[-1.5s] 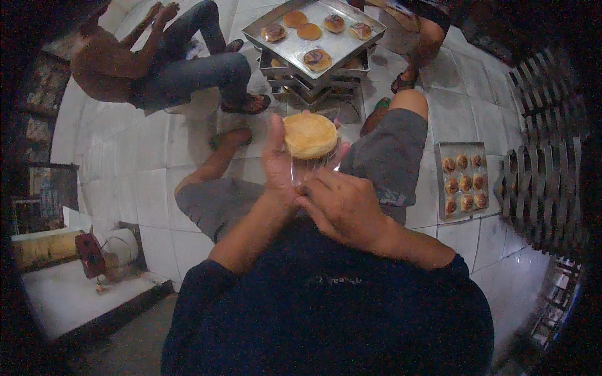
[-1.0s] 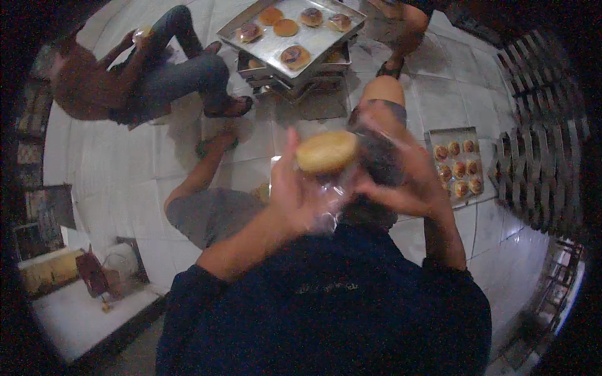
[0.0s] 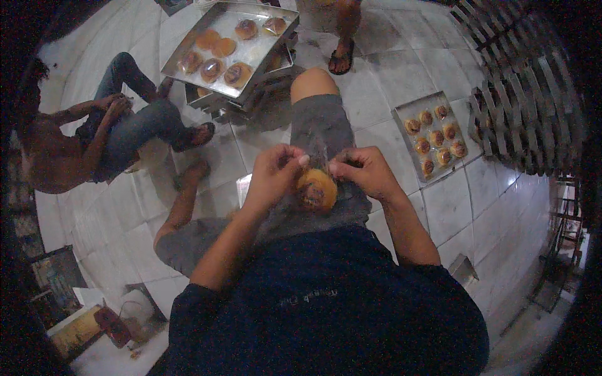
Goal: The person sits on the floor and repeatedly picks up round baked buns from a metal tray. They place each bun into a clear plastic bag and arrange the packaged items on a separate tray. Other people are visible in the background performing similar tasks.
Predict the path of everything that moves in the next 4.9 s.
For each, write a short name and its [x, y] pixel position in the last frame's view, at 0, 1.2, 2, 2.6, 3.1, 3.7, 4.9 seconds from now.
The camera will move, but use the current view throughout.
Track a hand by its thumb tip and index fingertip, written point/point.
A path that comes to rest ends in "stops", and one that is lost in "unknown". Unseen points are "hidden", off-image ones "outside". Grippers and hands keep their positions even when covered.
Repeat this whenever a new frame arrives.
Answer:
bun in clear printed bag: [316, 190] [315, 137] [281, 136] [250, 52] stops
left hand: [304, 157]/[300, 158] [266, 112]/[268, 124] [266, 172]/[257, 162] [243, 203]/[242, 200] [218, 243]/[199, 241] [216, 243]/[198, 243] [210, 256]/[193, 253]
right hand: [335, 163]/[336, 167] [342, 113]/[340, 114] [279, 141]/[278, 116] [255, 146]/[255, 135] [289, 119]/[288, 113] [277, 142]/[273, 127] [277, 149]/[274, 134]

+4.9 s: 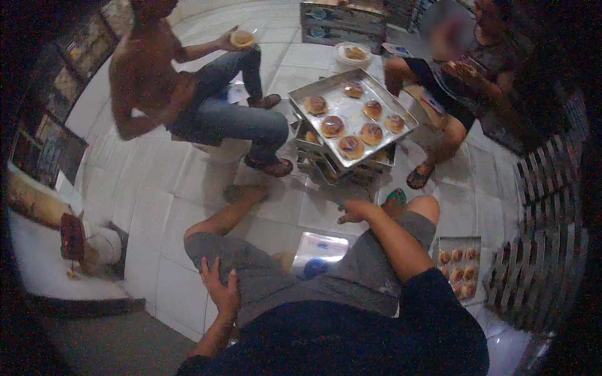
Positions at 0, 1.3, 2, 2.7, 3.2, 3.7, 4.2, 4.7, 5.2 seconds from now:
metal tray of bagged buns: [353, 117] [353, 117] [343, 118] [394, 143] [480, 251] [468, 268] [463, 266] stops
clear plastic bag: hidden [312, 249] [256, 213] [270, 214] [261, 221] [266, 223] [271, 224] [278, 227] [282, 203]
round golden bun: hidden hidden hidden hidden [375, 150] [375, 150] [375, 150] [375, 150] [358, 156]
left hand: [237, 275]/[222, 263] [304, 262]/[302, 258] [262, 216]/[260, 210] [274, 224]/[274, 220] [259, 222]/[259, 219] [255, 237]/[255, 231] [259, 239]/[254, 233] [276, 230]/[274, 231] [279, 208]/[278, 209]
right hand: [340, 225]/[342, 210] [320, 264]/[322, 251] [348, 147]/[345, 152] [424, 244]/[418, 231] [450, 298]/[449, 290] [447, 278]/[443, 276] [433, 237]/[433, 239] [361, 142]/[365, 136] [360, 161]/[360, 155]

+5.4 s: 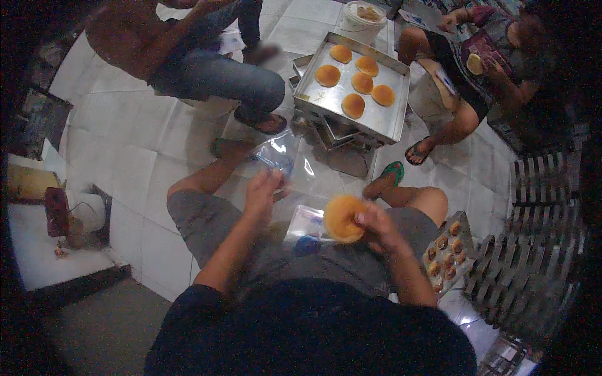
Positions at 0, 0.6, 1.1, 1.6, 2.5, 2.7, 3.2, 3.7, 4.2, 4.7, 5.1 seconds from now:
clear plastic bag: [276, 157] [276, 156] [287, 165] [336, 163] [327, 185] [293, 190] [315, 206] [337, 192] [328, 211] [379, 268] [374, 251]
round golden bun: [345, 218] [353, 195] [355, 203] [347, 202] [345, 199] [298, 199] [319, 210] [342, 194] [336, 206] [387, 268] [376, 260]
left hand: [276, 170]/[278, 177] [289, 174]/[305, 175] [309, 195]/[318, 188] [336, 213]/[325, 177] [305, 204]/[300, 176] [276, 186]/[304, 186] [314, 239]/[313, 238] [286, 193]/[309, 210] [304, 186]/[355, 193] [358, 230]/[403, 255] [386, 231]/[378, 230]
right hand: [358, 215]/[349, 203] [338, 214]/[355, 190] [342, 223]/[353, 200] [353, 208]/[350, 192] [341, 224]/[345, 196] [288, 236]/[300, 204] [333, 222]/[339, 214] [341, 216]/[346, 212] [311, 272]/[318, 263] [400, 288]/[418, 265] [410, 248]/[404, 245]

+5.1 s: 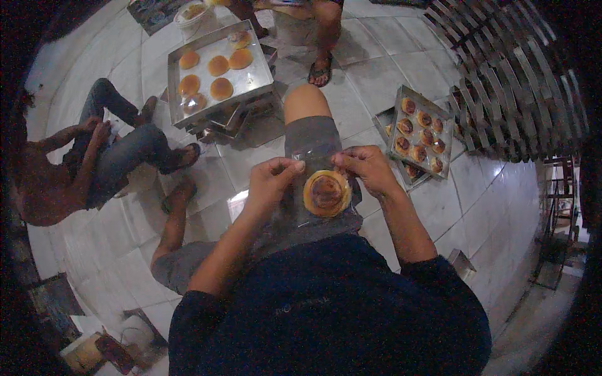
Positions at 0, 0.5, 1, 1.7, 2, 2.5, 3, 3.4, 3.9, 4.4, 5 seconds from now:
clear plastic bag: [322, 186] [306, 183] [312, 183] [255, 160] [251, 65] [249, 80] stops
round golden bun: [326, 194] [308, 188] [313, 182] [255, 160] [251, 67] [249, 80] stops
clear plastic bag: hidden hidden hidden hidden hidden [244, 209] [207, 154] [188, 190] [214, 186] [199, 180] [196, 173]
round golden bun: [221, 89] [221, 89] [221, 89] [221, 89] [221, 89] [221, 89] [221, 89] [221, 89] [230, 93] [237, 187] [277, 181]
left hand: [296, 164]/[295, 169] [269, 169]/[270, 170] [285, 199]/[284, 203] [235, 226]/[234, 222] [233, 226]/[230, 219] [250, 228]/[244, 228] [208, 182]/[216, 177] [190, 197]/[193, 198] [211, 183]/[215, 188] [189, 187]/[205, 181] [176, 199]/[199, 176]
right hand: [339, 159]/[336, 161] [333, 155]/[329, 157] [341, 190]/[345, 191] [257, 173]/[256, 146] [250, 75]/[245, 60] [259, 214]/[254, 203] [225, 181]/[236, 182] [228, 80]/[236, 71] [233, 93]/[233, 80] [244, 181]/[241, 171] [259, 212]/[256, 174]

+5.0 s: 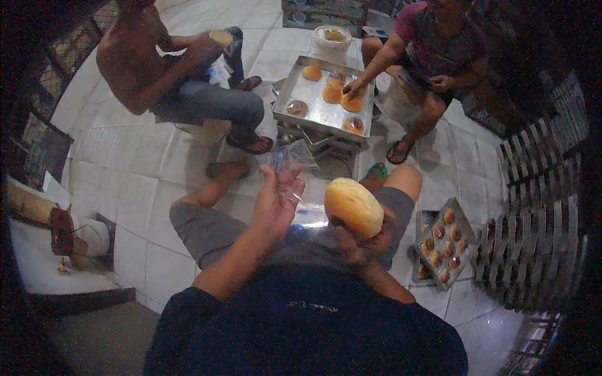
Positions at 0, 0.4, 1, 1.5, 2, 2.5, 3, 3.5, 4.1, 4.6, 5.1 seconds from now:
clear plastic bag: [290, 162] [291, 158] [288, 195] [321, 200] [315, 205] [309, 196] [317, 209] [363, 229] [363, 211] [353, 242] [334, 220]
round golden bun: [354, 207] [328, 182] [290, 194] [325, 194] [317, 200] [311, 191] [319, 197] [361, 233] [364, 218] [357, 242] [334, 219]
left hand: [261, 167]/[288, 165] [301, 179]/[297, 164] [274, 189]/[297, 185] [310, 209]/[311, 226] [291, 179]/[325, 186] [271, 165]/[325, 174] [303, 179]/[341, 187] [357, 208]/[354, 204] [354, 180]/[352, 181] [338, 238]/[334, 237] [312, 214]/[308, 207]
right hand: [329, 219]/[340, 192] [337, 188]/[325, 180] [311, 212]/[313, 189] [339, 194]/[343, 193] [322, 225]/[335, 191] [306, 242]/[309, 237] [343, 258]/[339, 238] [394, 223]/[393, 221] [401, 207]/[400, 208] [378, 255]/[380, 255] [337, 219]/[349, 198]

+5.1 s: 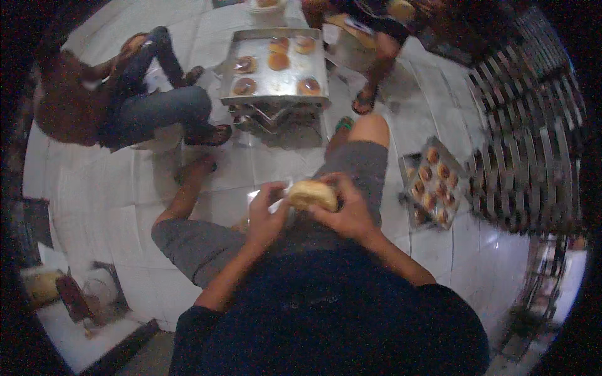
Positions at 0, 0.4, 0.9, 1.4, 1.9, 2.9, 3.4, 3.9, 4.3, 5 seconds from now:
clear plastic bag: [313, 196] [291, 68] [275, 85] stops
round golden bun: [313, 196] [292, 71] [275, 85] stops
clear plastic bag: hidden hidden [265, 216] [252, 185] [241, 180] [238, 146] [233, 149] [237, 193] [256, 176] [266, 195]
round golden bun: [278, 61] [278, 61] [278, 61] [278, 61] [278, 61] [281, 138] [274, 166] [239, 194] [260, 187] [267, 189]
left hand: [287, 198]/[282, 191] [268, 212]/[266, 206] [264, 228]/[257, 228] [229, 166]/[238, 174] [242, 171]/[247, 183] [214, 163]/[239, 159] [270, 185]/[262, 168] [203, 195]/[235, 179] [254, 220]/[261, 217] [238, 170]/[274, 157]
right hand: [314, 199]/[322, 172] [299, 78]/[299, 62] [281, 221]/[278, 209] [257, 179]/[264, 177] [278, 60]/[276, 65] [271, 162]/[291, 125] [293, 168]/[281, 162] [242, 225]/[232, 204] [267, 195]/[269, 187] [274, 204]/[274, 190]

